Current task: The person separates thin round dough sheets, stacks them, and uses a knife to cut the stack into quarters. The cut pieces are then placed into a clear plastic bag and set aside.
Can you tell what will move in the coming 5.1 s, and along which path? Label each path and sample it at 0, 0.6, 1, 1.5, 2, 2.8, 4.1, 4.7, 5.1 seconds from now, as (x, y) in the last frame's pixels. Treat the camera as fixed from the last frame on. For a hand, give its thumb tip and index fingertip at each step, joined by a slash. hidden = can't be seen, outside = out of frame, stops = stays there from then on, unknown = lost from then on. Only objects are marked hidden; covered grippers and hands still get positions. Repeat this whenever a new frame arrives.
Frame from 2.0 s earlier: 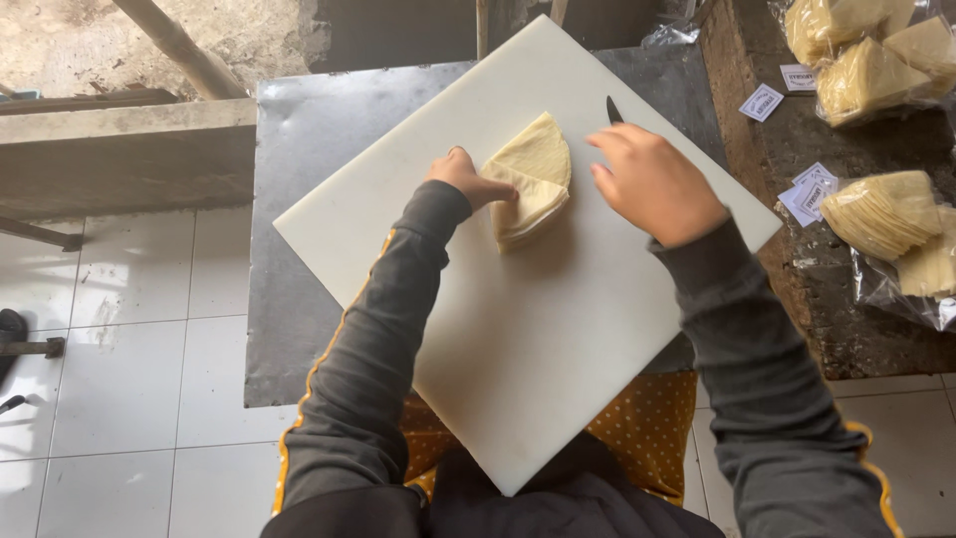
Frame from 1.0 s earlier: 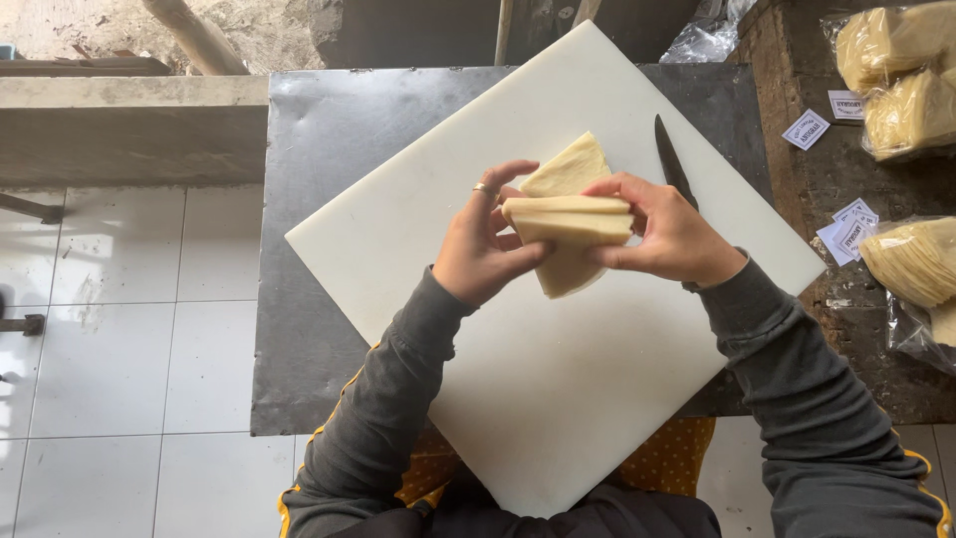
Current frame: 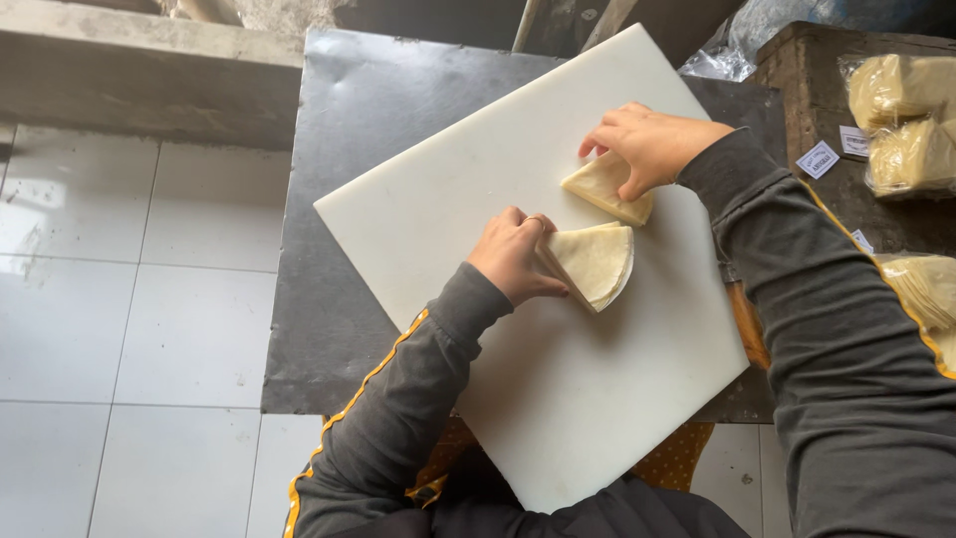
stack of quarter-cut dough sheets: (595, 263) (581, 279) (581, 279) (592, 262) (605, 261) (586, 247) stops
stack of quarter-cut dough sheets: (609, 187) (646, 200) (605, 227) (579, 242) hidden hidden hidden hidden hidden
clear plastic bag of dough quarters: (923, 299) (923, 299) (923, 299) (923, 299) (923, 299) (896, 314) (835, 445) (807, 457) (535, 370)
left hand: (565, 294)/(550, 231) (595, 263)/(556, 178) (561, 221)/(541, 185) (553, 234)/(540, 207) (564, 244)/(554, 223) (513, 211)/(509, 207) (808, 520)/(789, 503) outside/(801, 432) (518, 403)/(541, 328)
right hand: (628, 194)/(586, 156) (649, 214)/(643, 173) (615, 224)/(601, 170) (612, 247)/(630, 208) (583, 315)/(590, 259) (893, 357)/outside (847, 501)/(841, 458) (804, 519)/(803, 467) (595, 501)/(612, 411)

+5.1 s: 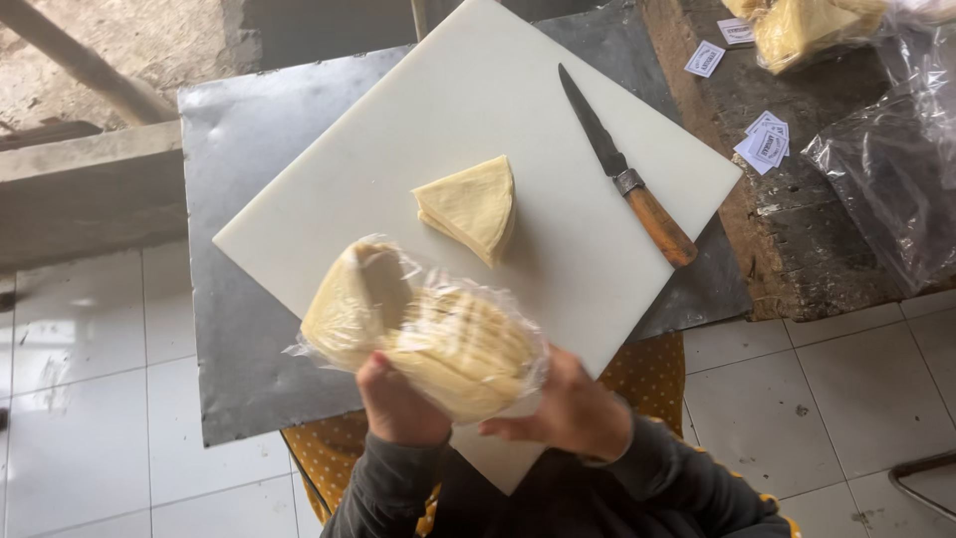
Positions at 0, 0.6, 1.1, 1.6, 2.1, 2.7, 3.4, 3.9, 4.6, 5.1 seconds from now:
clear plastic bag of dough quarters: (423, 329) (368, 245) (325, 190) (320, 191) (322, 192) (318, 237) (327, 297) (328, 258) (299, 270) (301, 293)
white cutting board: (478, 224) (471, 231) (462, 234) (460, 246) (426, 249) stops
knife with wooden handle: (623, 172) (643, 121) (640, 280) (634, 185) (591, 147) stops
left hand: (381, 355)/(419, 290) (333, 240)/(366, 224) (290, 169)/(307, 167) (289, 180)/(307, 163) (282, 182)/(303, 157) (277, 207)/(316, 203) (259, 257)/(287, 258) (260, 196)/(206, 163) (454, 378)/(438, 354) (363, 435)/(347, 445)
right hand: (486, 427)/(488, 341) (648, 153)/(659, 109) (639, 310)/(673, 274) (630, 214)/(664, 203) (378, 208)/(393, 129) (325, 228)/(310, 215) (548, 350)/(556, 334) (462, 306)/(479, 308) (495, 322)/(506, 360) (501, 322)/(535, 347)

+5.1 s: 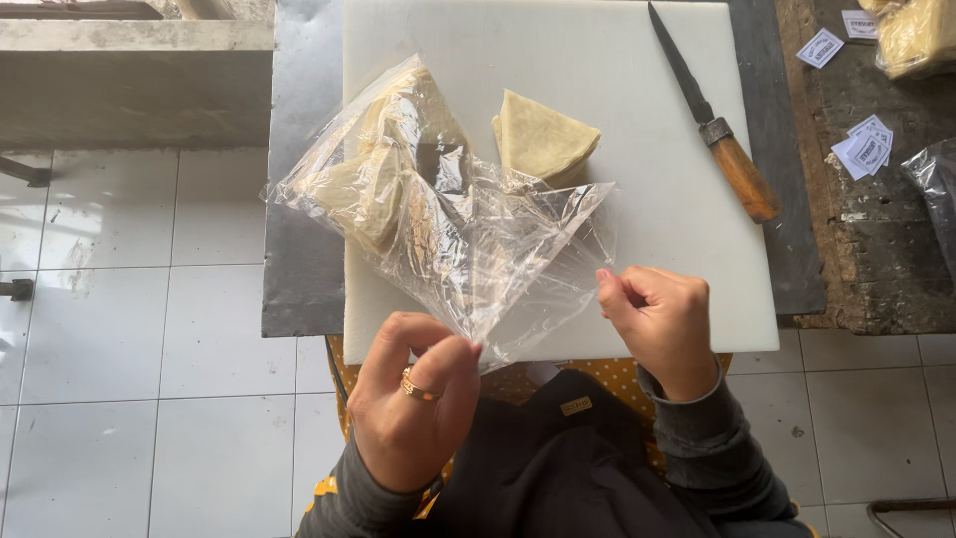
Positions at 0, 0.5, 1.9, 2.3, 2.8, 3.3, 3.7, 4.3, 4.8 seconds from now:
stack of quarter-cut dough sheets: (544, 140) (544, 140) (595, 218) (687, 400) (678, 403) (672, 423) (668, 438) (687, 433) (655, 438)
clear plastic bag of dough quarters: (423, 194) (399, 184) (394, 220) stops
left hand: (468, 342)/(466, 342) (484, 338)/(489, 324) (561, 401)/(548, 390) (650, 388)/(659, 329) (646, 377)/(648, 373) (636, 387)/(645, 364) (674, 486)/(651, 387) (657, 500)/(663, 381) (648, 482)/(602, 377)
right hand: (594, 275)/(618, 308) (466, 402)/(457, 386) (594, 242)/(611, 164) (697, 435)/(693, 318) (679, 431)/(695, 354) (673, 450)/(690, 383) (661, 461)/(665, 377) (768, 509)/(669, 370) (668, 468)/(623, 388)

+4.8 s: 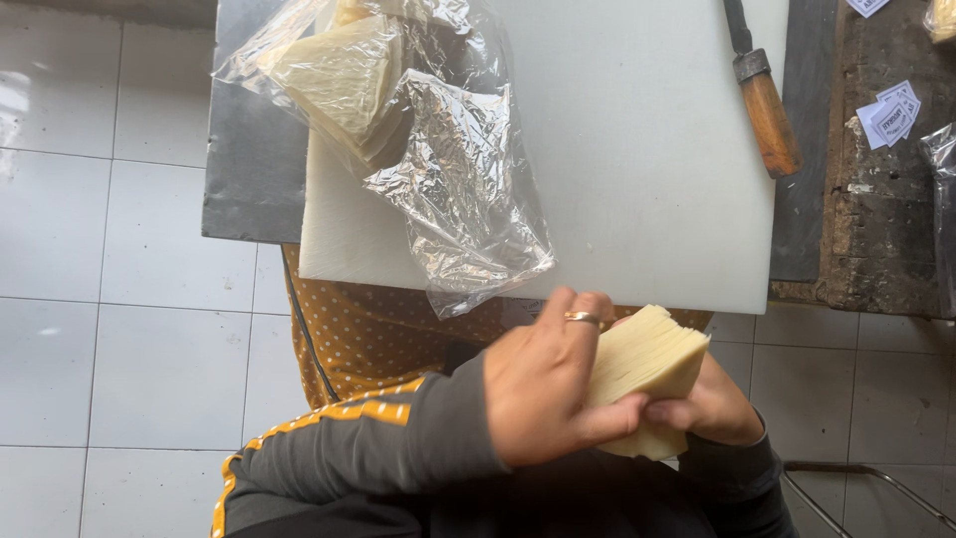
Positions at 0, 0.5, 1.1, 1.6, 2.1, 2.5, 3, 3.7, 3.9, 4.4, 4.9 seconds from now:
stack of quarter-cut dough sheets: (645, 375) (561, 233) (628, 218) (525, 207) (516, 154) (471, 140) (474, 149) (485, 151) (478, 135) (452, 129) (451, 127)
clear plastic bag of dough quarters: (396, 120) (384, 100) (405, 84) (401, 77) (399, 89) (397, 91) (404, 101) (411, 105) (413, 102) (408, 106) (404, 97)
left hand: (636, 416)/(601, 306) (436, 291)/(418, 267) (524, 252)/(543, 212) (531, 255)/(536, 173) (547, 283)/(564, 232) (558, 222)/(603, 139) (588, 224)/(628, 165) (605, 280)/(648, 217) (612, 307)/(652, 250) (610, 313)/(643, 277) (601, 308)/(647, 252)
right hand: (653, 407)/(611, 327) (583, 263)/(550, 171) (611, 244)/(655, 171) (538, 236)/(557, 170) (542, 186)/(533, 126) (468, 163)/(454, 124) (498, 140)/(472, 119) (502, 157)/(491, 73) (483, 131)/(472, 67) (461, 110)/(467, 92) (481, 111)/(487, 107)

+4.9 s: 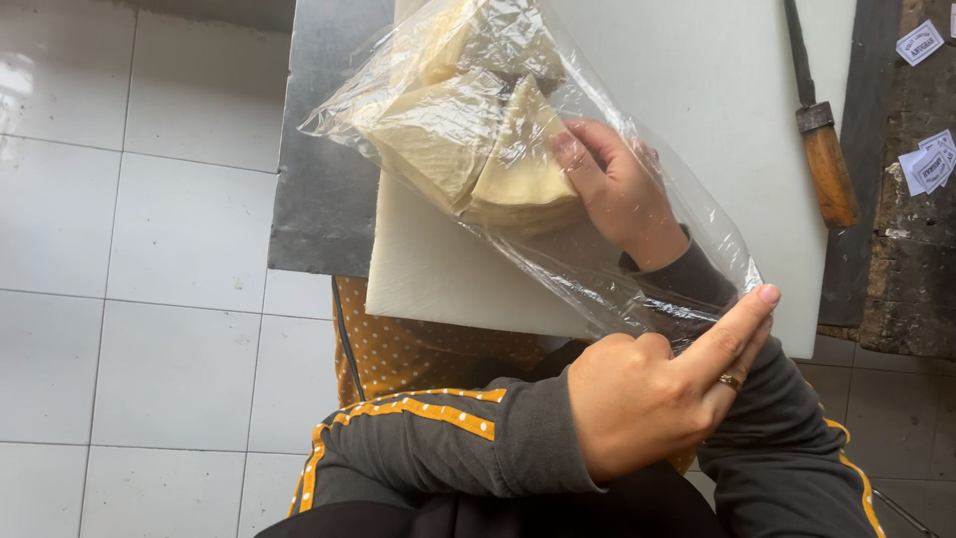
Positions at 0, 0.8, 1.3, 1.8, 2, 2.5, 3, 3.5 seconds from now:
stack of quarter-cut dough sheets: (526, 161) (535, 172) (546, 175) (546, 175) (536, 183) (549, 200) (601, 234) (640, 253)
clear plastic bag of dough quarters: (493, 138) (500, 130) (496, 134) (503, 130) (509, 142) (517, 154) (552, 203) (581, 250)
left hand: (699, 378)/(755, 326) (667, 376)/(730, 334) (600, 365)/(642, 309) (491, 192)/(488, 151) (487, 119)/(408, 75) (482, 123)/(450, 139) (514, 177)/(517, 161) (562, 277)/(549, 187)
right hand: (563, 150)/(562, 141) (561, 218)/(535, 186) (802, 301)/(794, 268) (573, 288)/(539, 262) (595, 295)/(571, 281) (594, 270)/(604, 251) (632, 272)/(641, 250) (666, 270)/(694, 235)

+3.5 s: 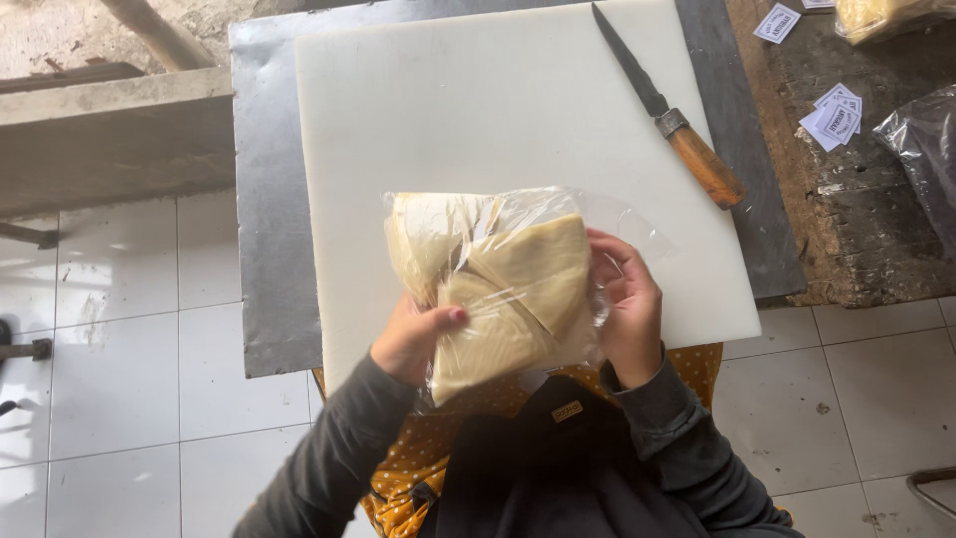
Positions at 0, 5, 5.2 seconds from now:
clear plastic bag of dough quarters: (493, 284) (909, 193) (909, 193)
left hand: (469, 311)/(460, 241) (544, 241)/(542, 247) (525, 237)/(579, 252)

